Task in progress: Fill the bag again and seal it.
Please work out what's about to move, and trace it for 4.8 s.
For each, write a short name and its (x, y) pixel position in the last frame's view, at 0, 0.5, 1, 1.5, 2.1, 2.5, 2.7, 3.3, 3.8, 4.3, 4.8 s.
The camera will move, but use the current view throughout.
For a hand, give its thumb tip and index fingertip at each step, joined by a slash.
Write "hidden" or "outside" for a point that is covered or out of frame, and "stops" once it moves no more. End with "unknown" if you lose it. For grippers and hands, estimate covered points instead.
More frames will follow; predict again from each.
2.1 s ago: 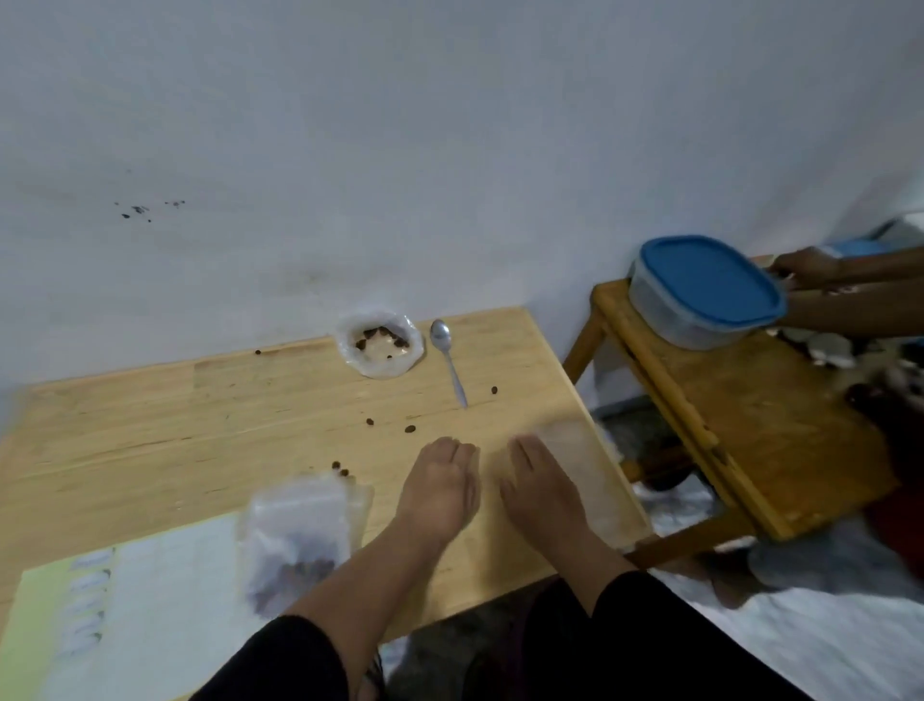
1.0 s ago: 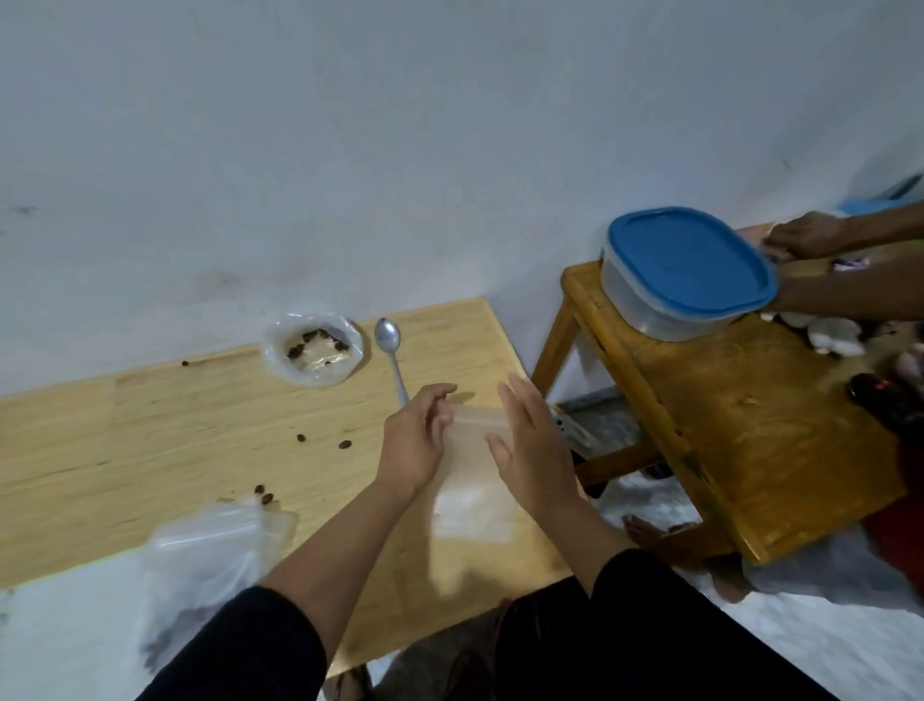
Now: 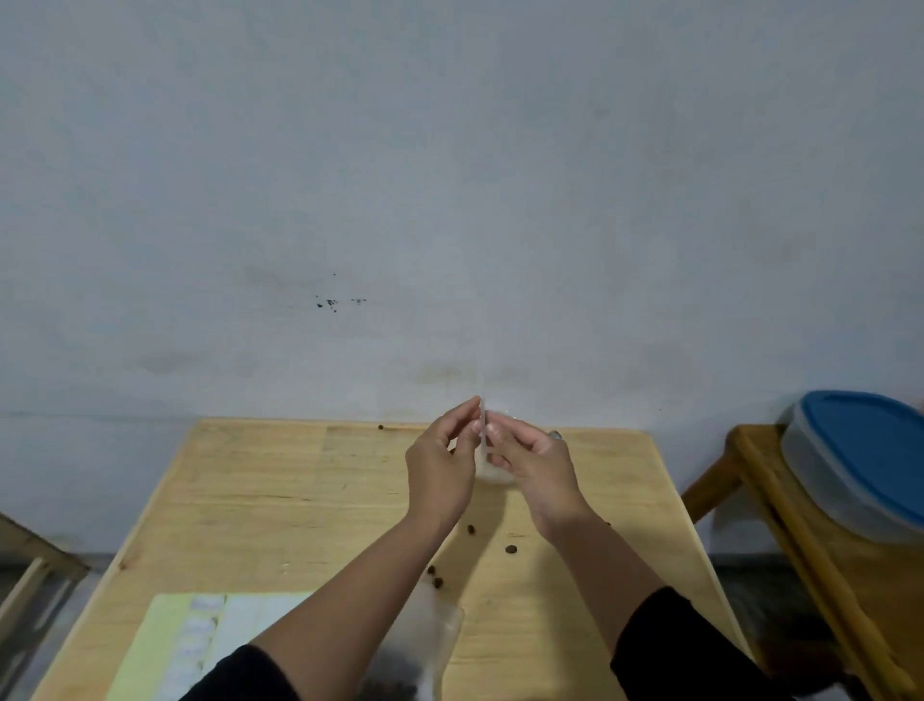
translucent zip plastic bag: (485, 441) (493, 418) (502, 422) (503, 434) (500, 432) (505, 434) (505, 436) (467, 454) (453, 463) (467, 453) (475, 459)
metal spoon: (556, 437) (556, 437) (556, 437) (556, 437) (556, 437) (556, 437) (556, 437) (556, 437) (556, 458) (553, 473) (547, 442)
left hand: (477, 423)/(481, 397) (480, 407)/(485, 385) (485, 422)/(481, 395) (483, 429)/(490, 405) (473, 437)/(486, 416) (482, 429)/(500, 416) (493, 437)/(507, 411) (479, 488)/(464, 407) (465, 487)/(439, 426) (482, 480)/(452, 420) (497, 480)/(461, 423)
right hand: (490, 425)/(479, 412) (488, 405)/(482, 400) (495, 423)/(497, 420) (491, 426)/(486, 422) (496, 433)/(483, 424) (502, 429)/(490, 421) (503, 433)/(493, 427) (490, 448)/(466, 434) (554, 473)/(549, 463) (564, 509)/(566, 505) (569, 449)/(564, 448)

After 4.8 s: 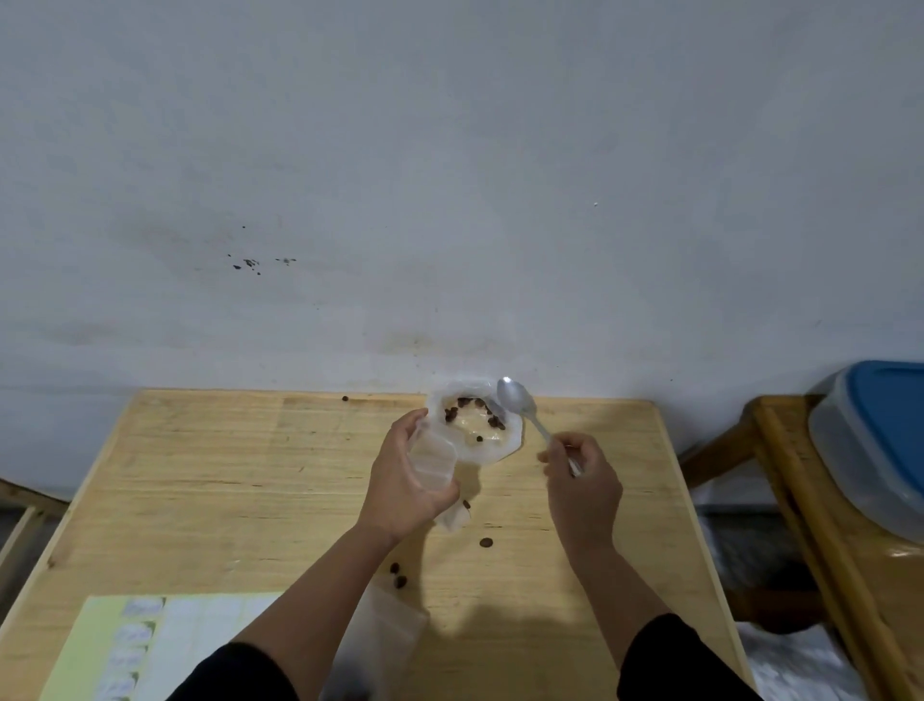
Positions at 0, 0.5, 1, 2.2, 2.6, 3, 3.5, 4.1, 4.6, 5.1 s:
translucent zip plastic bag: (435, 467) (447, 458) (439, 449) (437, 445) (441, 453) (441, 463) (437, 458) (442, 454) (445, 462) (440, 471)
metal spoon: (536, 421) (500, 418) (492, 401) (473, 409) (503, 442) (507, 437) (509, 428) (484, 430) (504, 462) (501, 436)
left hand: (468, 479)/(428, 409) (479, 470)/(446, 408) (470, 457)/(445, 405) (461, 459)/(427, 398) (467, 468)/(436, 403) (469, 480)/(439, 412) (474, 472)/(435, 409) (469, 465)/(433, 403) (472, 478)/(439, 410) (470, 489)/(442, 423)
right hand: (557, 441)/(552, 439) (519, 435)/(510, 435) (509, 438)/(498, 429) (533, 420)/(511, 414) (551, 449)/(532, 447) (540, 465)/(525, 454) (547, 457)/(533, 449) (551, 429)/(526, 425) (545, 473)/(528, 467) (531, 472)/(520, 459)

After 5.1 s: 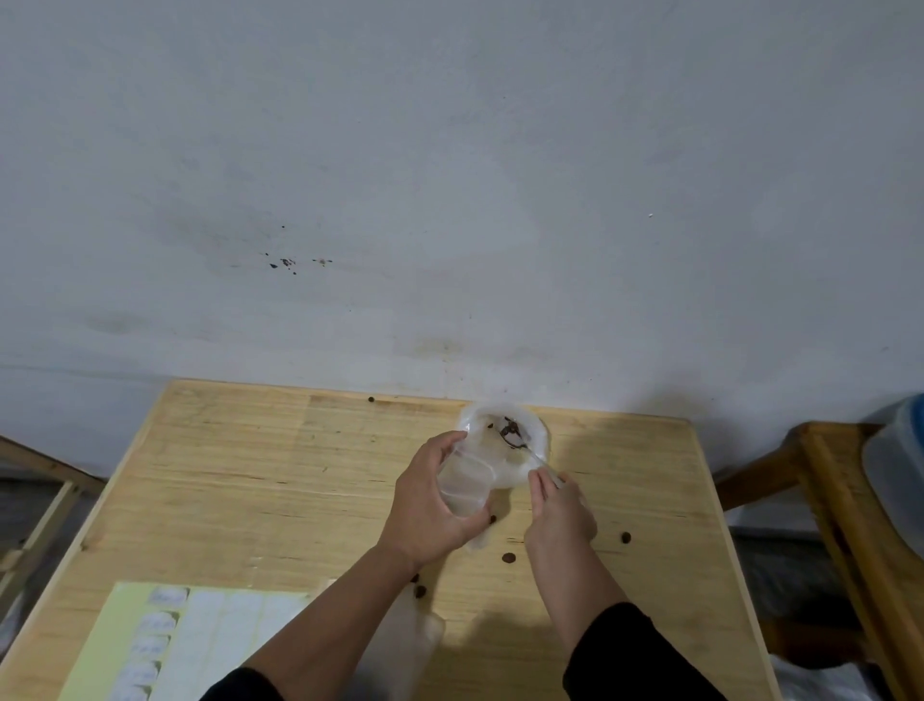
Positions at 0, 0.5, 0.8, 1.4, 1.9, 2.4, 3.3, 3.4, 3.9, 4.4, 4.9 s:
translucent zip plastic bag: (466, 484) (467, 477) (470, 469) (472, 471) (475, 485) (468, 482) (462, 467) (462, 466) (461, 466) (464, 473) (458, 482)
metal spoon: (534, 455) (540, 457) (552, 447) (551, 481) (536, 468) (527, 446) (548, 444) (540, 445) (557, 451) (524, 459) (526, 447)
left hand: (497, 505)/(470, 434) (497, 495)/(464, 423) (501, 484)/(462, 416) (500, 490)/(463, 420) (501, 513)/(476, 437) (503, 504)/(470, 432) (491, 485)/(454, 414) (494, 483)/(455, 413) (492, 484)/(453, 413) (490, 496)/(459, 422) (490, 500)/(455, 429)
right hand: (559, 488)/(547, 474) (583, 476)/(562, 469) (608, 456)/(579, 451) (594, 492)/(576, 486) (570, 486)/(562, 482) (547, 463)/(538, 457) (601, 444)/(573, 444) (596, 440)/(566, 443) (608, 459)/(585, 455) (554, 472)/(543, 464) (557, 470)/(542, 459)

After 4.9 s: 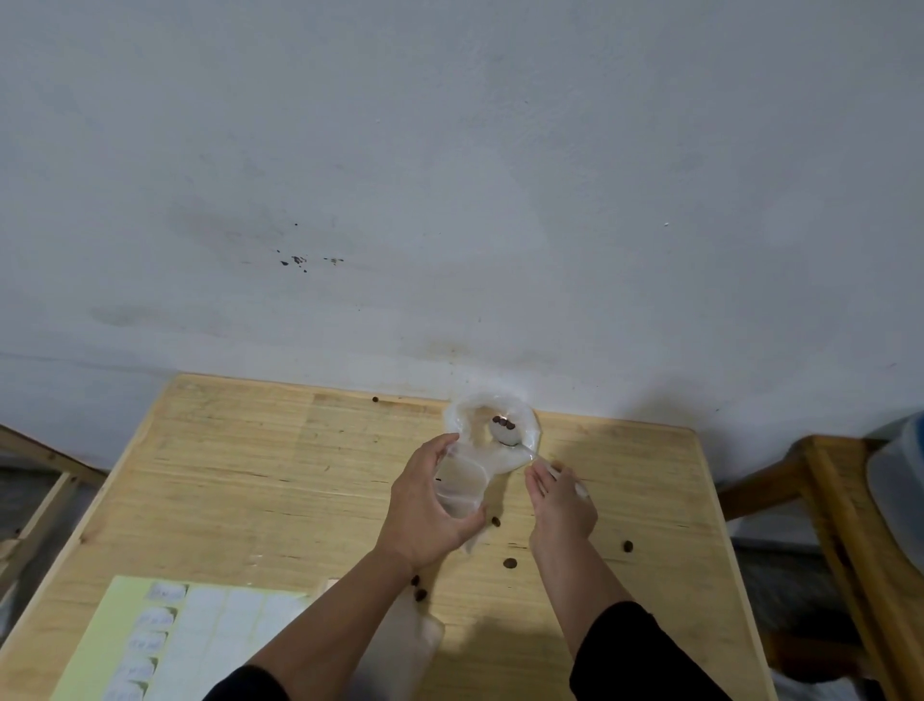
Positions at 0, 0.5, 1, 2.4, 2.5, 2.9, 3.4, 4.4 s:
translucent zip plastic bag: (462, 486) (461, 478) (462, 472) (468, 483) (474, 483) (484, 500) (417, 570) (269, 662)
metal spoon: (530, 452) (528, 449) (540, 441) (559, 475) (558, 473) stops
left hand: (495, 505)/(461, 432) (496, 499)/(458, 424) (492, 493)/(457, 419) (502, 504)/(456, 422) (508, 507)/(460, 423) (529, 529)/(467, 432) (447, 592)/(408, 461) (250, 565)/(246, 582)
right hand: (560, 476)/(546, 465) (550, 464)/(537, 459) (585, 447)/(562, 445) (564, 516)/(565, 510) (561, 515)/(562, 511) (550, 475)/(539, 485) (442, 508)/(433, 514) (325, 581)/(308, 598)

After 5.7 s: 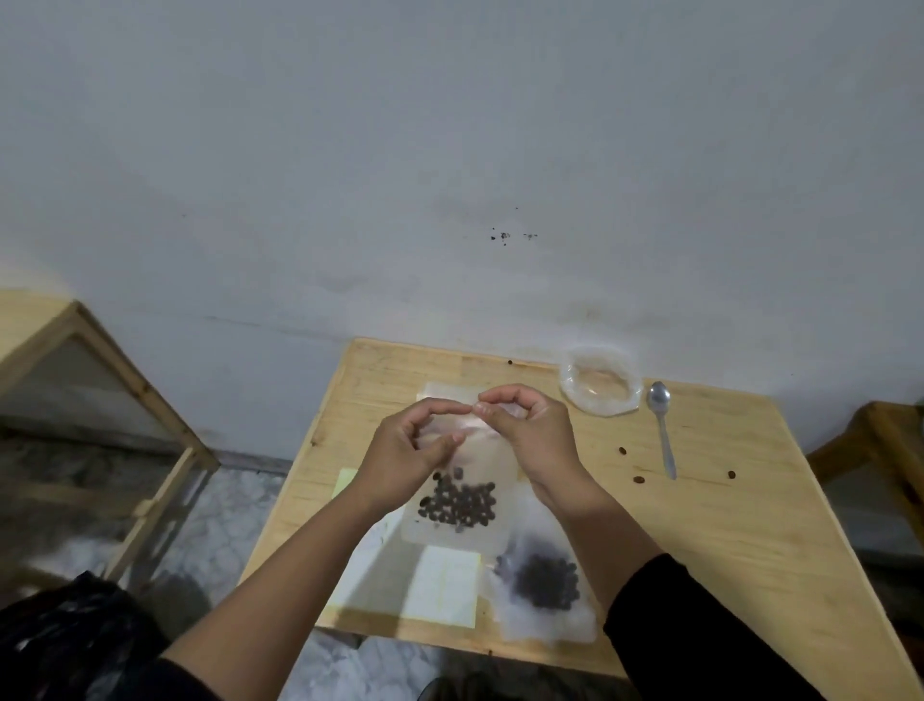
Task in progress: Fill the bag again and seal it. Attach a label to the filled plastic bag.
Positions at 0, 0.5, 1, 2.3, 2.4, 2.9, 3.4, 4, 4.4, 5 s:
translucent zip plastic bag: (459, 471) (321, 550) (256, 575) (263, 513) (264, 506) (267, 518) (292, 489) (396, 411) (410, 410) (399, 408)
small white label sticker: hidden hidden hidden (303, 467) (300, 463) (308, 481) (332, 448) (411, 393) (417, 399) (409, 393)
left hand: (462, 433)/(471, 412) (306, 506)/(303, 489) (255, 530)/(261, 510) (284, 460)/(287, 438) (282, 455)/(286, 431) (293, 463)/(299, 446) (307, 434)/(309, 415) (390, 414)/(389, 392) (396, 413)/(395, 399) (400, 432)/(403, 415)
right hand: (474, 406)/(479, 399) (408, 520)/(409, 514) (379, 542)/(376, 545) (304, 464)/(310, 453) (305, 464)/(315, 449) (309, 468)/(296, 465) (330, 462)/(326, 447) (420, 416)/(421, 406) (434, 418)/(436, 413) (433, 455)/(440, 448)

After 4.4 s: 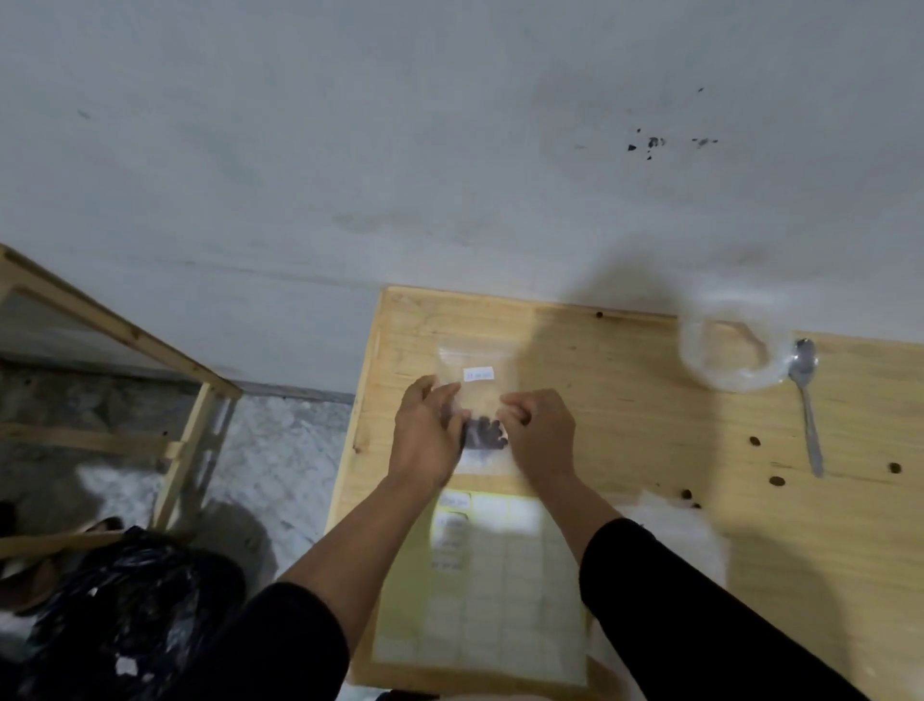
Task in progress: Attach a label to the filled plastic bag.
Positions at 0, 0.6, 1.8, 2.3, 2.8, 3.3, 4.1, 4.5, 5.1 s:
translucent zip plastic bag: (479, 406) (475, 427) (458, 429) (458, 429) (458, 429) (458, 429) (458, 429) (458, 429) hidden
translucent zip bag of coffee beans: (679, 549) (679, 549) (610, 529) (382, 565) (363, 575) (398, 537) (402, 512) (419, 512) (440, 471)
small white label sticker: (448, 561) (448, 561) (448, 561) (448, 561) (446, 562) (382, 542) (362, 531) (379, 548) (420, 472)
left hand: (459, 407)/(453, 382) (476, 453)/(475, 424) (631, 561)/(631, 523) (358, 573)/(358, 543) (334, 580)/(332, 552) (367, 556)/(363, 515) (353, 526)/(347, 504) (377, 536)/(374, 517) (397, 452)/(402, 451)
right hand: (508, 409)/(509, 398) (522, 482)/(527, 465) (656, 585)/(676, 546) (468, 581)/(477, 553) (463, 564)/(467, 550) (409, 544)/(409, 535) (383, 536)/(386, 522) (390, 542)/(387, 536) (446, 480)/(439, 467)

